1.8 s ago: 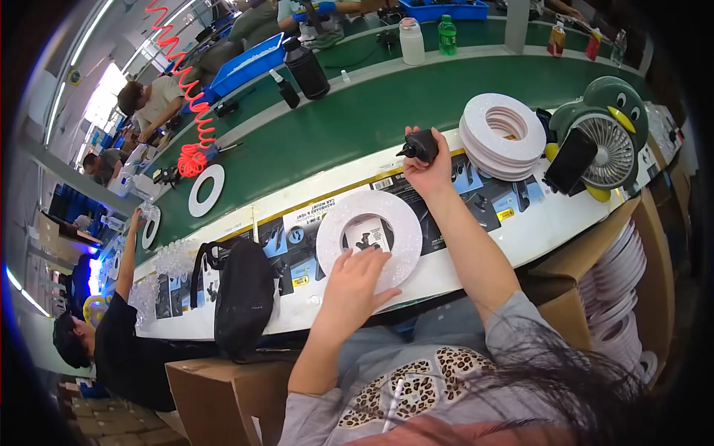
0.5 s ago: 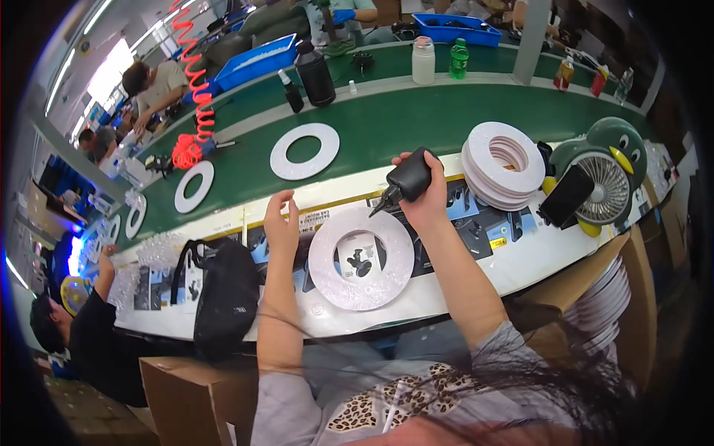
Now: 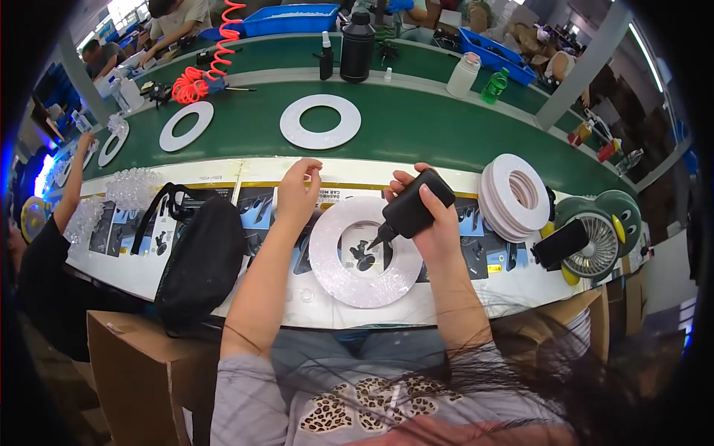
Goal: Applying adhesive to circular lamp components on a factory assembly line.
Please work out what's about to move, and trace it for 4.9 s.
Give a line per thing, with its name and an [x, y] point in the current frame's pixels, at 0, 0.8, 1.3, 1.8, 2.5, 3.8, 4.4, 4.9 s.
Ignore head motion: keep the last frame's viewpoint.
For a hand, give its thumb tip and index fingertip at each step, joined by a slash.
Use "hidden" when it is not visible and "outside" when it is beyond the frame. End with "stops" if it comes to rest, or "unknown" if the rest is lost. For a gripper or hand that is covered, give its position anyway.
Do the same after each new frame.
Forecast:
black glue bottle with nozzle: [415, 206] [447, 208] [448, 204] [459, 259] [475, 309] [420, 262] [414, 266] [410, 267]
right hand: [425, 184]/[415, 165] [472, 178]/[459, 179] [467, 179]/[457, 173] [445, 297]/[469, 219] [467, 328]/[497, 266] [481, 240]/[434, 229] [463, 233]/[425, 248] [455, 233]/[420, 249]

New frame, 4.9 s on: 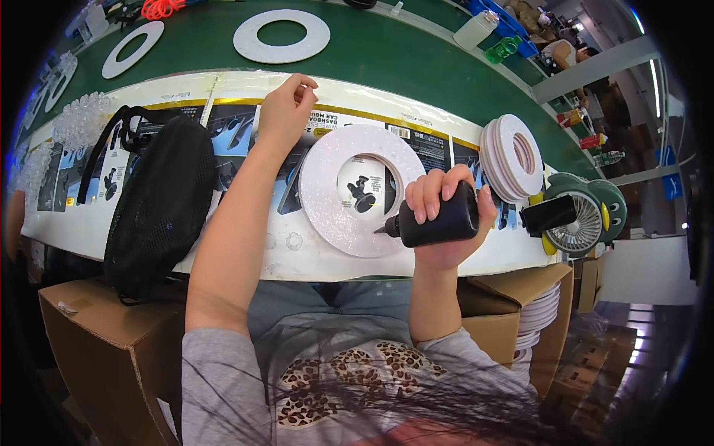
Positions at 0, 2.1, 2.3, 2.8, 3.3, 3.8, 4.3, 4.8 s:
black glue bottle with nozzle: [436, 217] [444, 244] [443, 244] [455, 240] [472, 234] [473, 231] stops
right hand: [492, 187]/[452, 198] [500, 217]/[462, 231] [499, 217]/[460, 232] [513, 215]/[475, 225] [525, 214]/[494, 218] unknown

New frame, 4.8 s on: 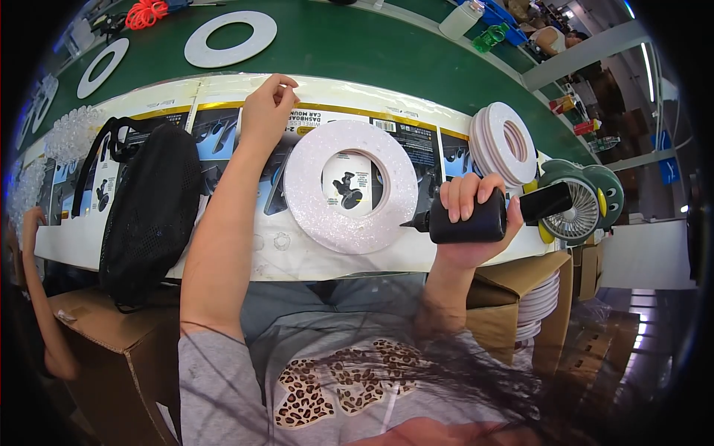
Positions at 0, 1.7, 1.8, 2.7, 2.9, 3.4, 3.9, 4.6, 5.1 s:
black glue bottle with nozzle: [464, 217] [459, 152] [450, 139] [454, 149] [455, 147] [454, 153] [459, 150] [466, 145] [465, 146]
right hand: [517, 196]/[486, 201] [501, 117]/[468, 126] [485, 102]/[457, 115] [494, 123]/[466, 130] [495, 122]/[466, 128] [489, 118]/[462, 131] unknown

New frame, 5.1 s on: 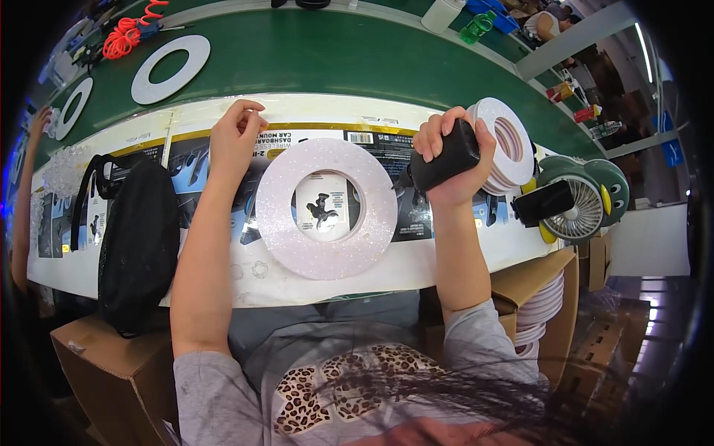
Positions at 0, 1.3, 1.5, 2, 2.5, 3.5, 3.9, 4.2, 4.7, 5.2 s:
black glue bottle with nozzle: [443, 157] [439, 159] [438, 159] [441, 153] [423, 123] [398, 124] [400, 124] [402, 124] stops
right hand: [482, 122]/[449, 133] [467, 114]/[440, 134] [467, 115]/[441, 135] [471, 109]/[446, 126] [457, 107]/[436, 92] [390, 131]/[404, 101] unknown

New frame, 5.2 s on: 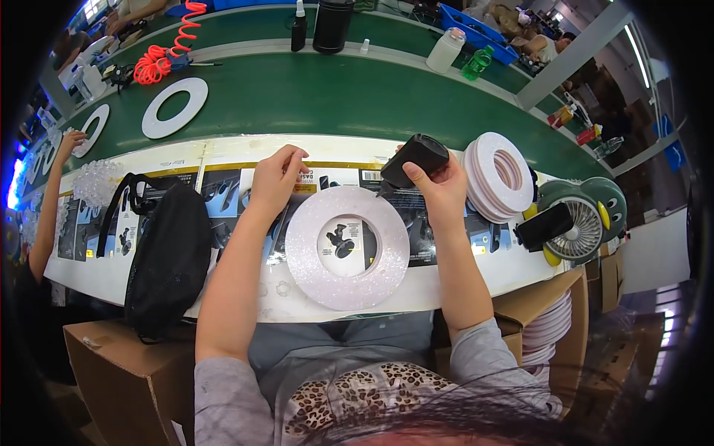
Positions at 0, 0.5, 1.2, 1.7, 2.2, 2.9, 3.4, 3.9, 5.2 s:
black glue bottle with nozzle: [413, 163] [414, 162] [411, 163] [396, 173] [396, 172] [405, 168] [405, 171] [405, 171] [406, 151]
left hand: [301, 154]/[305, 157] [301, 154]/[306, 157] [300, 154]/[306, 158] [301, 154]/[306, 157] [301, 154]/[306, 157] [301, 154]/[306, 157] [300, 154]/[306, 158] [301, 154]/[306, 158] [306, 199]/[302, 188]
right hand: [404, 165]/[415, 144] [404, 165]/[415, 144] [406, 165]/[414, 144] [389, 178]/[397, 152] [388, 177]/[397, 153] [397, 171]/[406, 148] [395, 173]/[405, 150] [395, 173]/[404, 151] [426, 137]/[411, 133]

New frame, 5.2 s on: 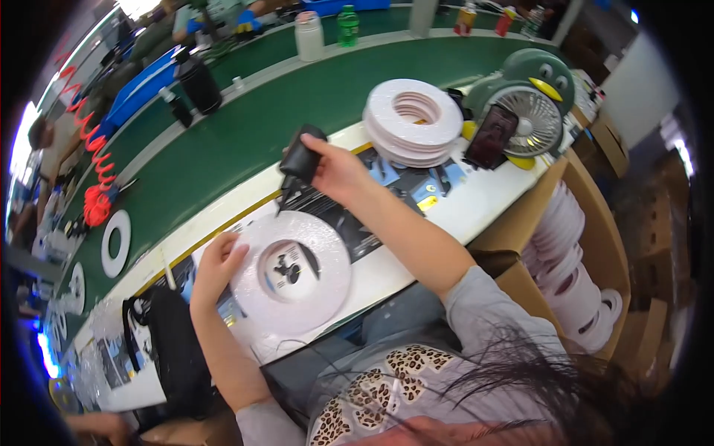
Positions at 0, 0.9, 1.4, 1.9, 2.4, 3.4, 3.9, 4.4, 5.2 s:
black glue bottle with nozzle: [302, 158] [311, 158] [302, 182] [299, 187] [297, 189] [304, 165] [303, 168] [305, 165] [293, 190]
white glittery lamp ring: [289, 272] [156, 190] stops
white glittery lamp ring: hidden [297, 268] [297, 268] [297, 268] [298, 268] [282, 255] [283, 255] [283, 255] hidden
left hand: [248, 247]/[243, 239] [181, 223]/[193, 214] [185, 221]/[194, 214] [270, 231]/[259, 214] [265, 230]/[255, 215] [259, 239]/[249, 217] stops
right hand: [309, 136]/[301, 139] [315, 136]/[308, 138] [290, 176]/[290, 160] [286, 189]/[287, 169] [285, 192]/[287, 173] [293, 165]/[300, 144] [290, 171]/[297, 150] [292, 167]/[300, 146] [280, 193]/[283, 172]

